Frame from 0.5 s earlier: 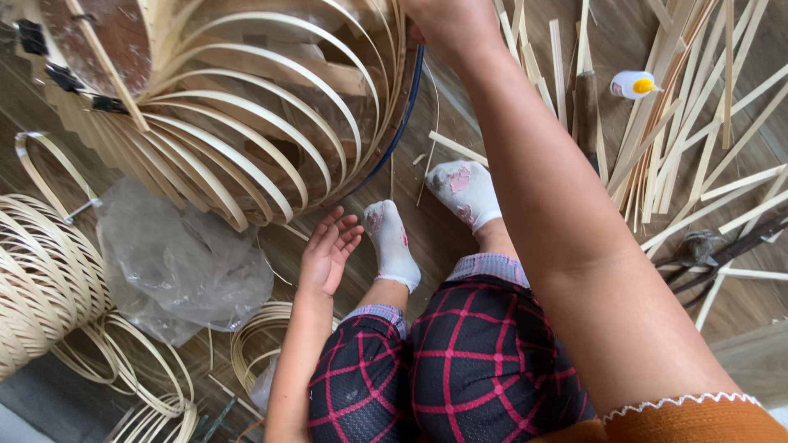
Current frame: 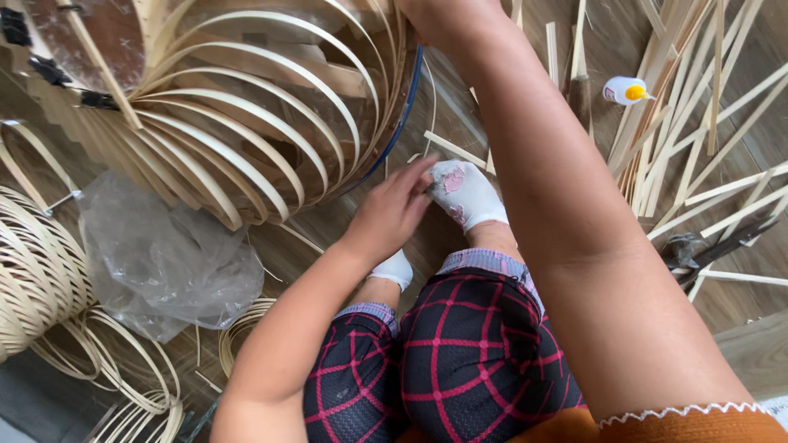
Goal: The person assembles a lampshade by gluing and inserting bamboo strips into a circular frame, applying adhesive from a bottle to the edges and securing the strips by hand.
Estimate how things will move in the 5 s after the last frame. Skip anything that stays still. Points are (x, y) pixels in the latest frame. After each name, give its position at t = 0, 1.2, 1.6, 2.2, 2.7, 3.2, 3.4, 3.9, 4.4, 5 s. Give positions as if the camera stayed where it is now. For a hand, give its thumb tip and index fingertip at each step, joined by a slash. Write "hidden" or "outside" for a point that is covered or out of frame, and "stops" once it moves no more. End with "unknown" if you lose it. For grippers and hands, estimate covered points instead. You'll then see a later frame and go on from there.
small white glue bottle with yellow nozzle: (625, 91) (625, 91) (625, 91) (625, 91) (497, 51) (452, 4) outside (550, 37) (611, 72) (602, 78)
left hand: (422, 201)/(425, 158) (436, 91)/(401, 19) (429, 94)/(397, 23) (414, 81)/(367, 18) (415, 98)/(370, 33) (422, 101)/(377, 30) (421, 101)/(379, 30) (424, 94)/(381, 25) (426, 94)/(379, 26) (416, 186)/(391, 114)

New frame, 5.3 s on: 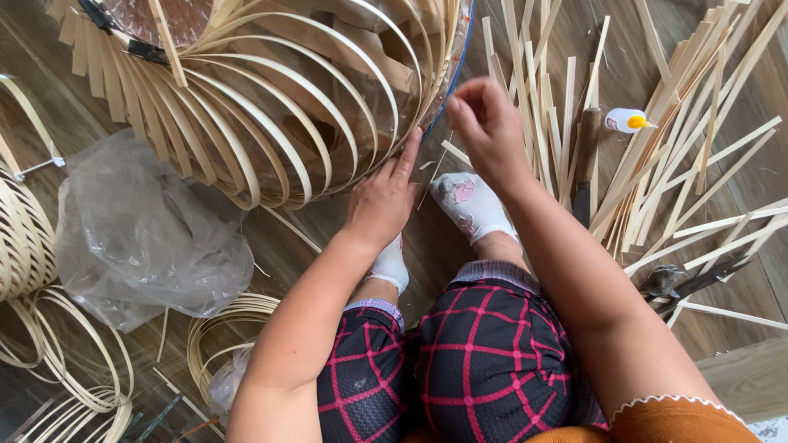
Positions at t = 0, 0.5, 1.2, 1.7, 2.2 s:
left hand: (415, 190)/(412, 129) (412, 183)/(415, 131) (405, 183)/(407, 138) (404, 191)/(402, 138) (383, 196)/(392, 151)
right hand: (452, 100)/(457, 98) (445, 76)/(456, 82) (429, 104)/(444, 105) (431, 99)/(446, 100) (417, 132)/(415, 131)

